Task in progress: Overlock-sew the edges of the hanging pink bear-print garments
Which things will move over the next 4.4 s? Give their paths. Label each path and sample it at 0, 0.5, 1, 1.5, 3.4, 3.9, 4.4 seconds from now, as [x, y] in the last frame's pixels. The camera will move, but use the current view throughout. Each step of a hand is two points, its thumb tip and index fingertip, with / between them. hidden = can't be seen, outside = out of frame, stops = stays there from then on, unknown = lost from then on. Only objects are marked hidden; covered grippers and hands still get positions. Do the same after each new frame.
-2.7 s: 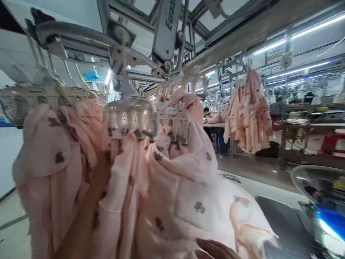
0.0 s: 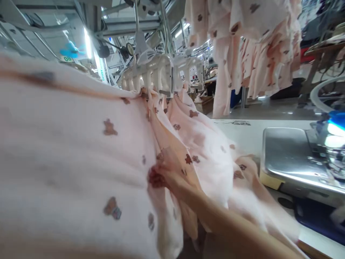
pink bear-print garment: [100, 176] [148, 168] [191, 161] [196, 150] hidden [223, 161] [230, 160]

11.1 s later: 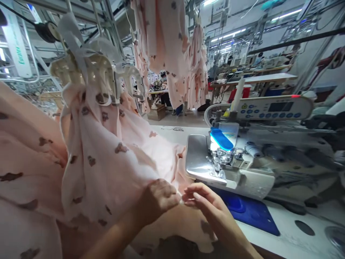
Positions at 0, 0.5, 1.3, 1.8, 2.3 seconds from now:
pink bear-print garment: [119, 176] [112, 178] [136, 168] [144, 167] [145, 165]
right hand: [190, 193]/[186, 192] [161, 200]/[164, 178] [230, 170]/[229, 172] [230, 178]/[231, 170] [216, 195]/[217, 181]

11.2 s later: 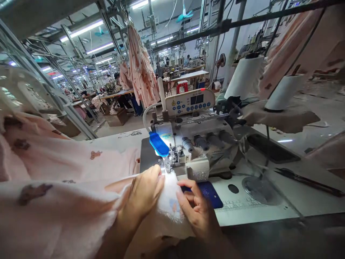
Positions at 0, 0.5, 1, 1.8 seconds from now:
pink bear-print garment: [75, 219] [75, 216] [85, 225] [78, 230]
left hand: [159, 175]/[157, 183] [162, 176]/[164, 175] [173, 223]/[177, 215] [181, 242]/[184, 240]
right hand: [176, 192]/[175, 186] [175, 186]/[177, 173] [176, 220]/[186, 232] [193, 242]/[183, 229]

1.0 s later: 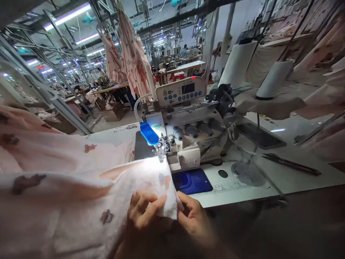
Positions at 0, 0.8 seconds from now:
pink bear-print garment: [81, 209] [73, 213]
left hand: [164, 203]/[167, 195] [171, 218]/[173, 216]
right hand: [168, 200]/[176, 211] [180, 216]/[172, 207]

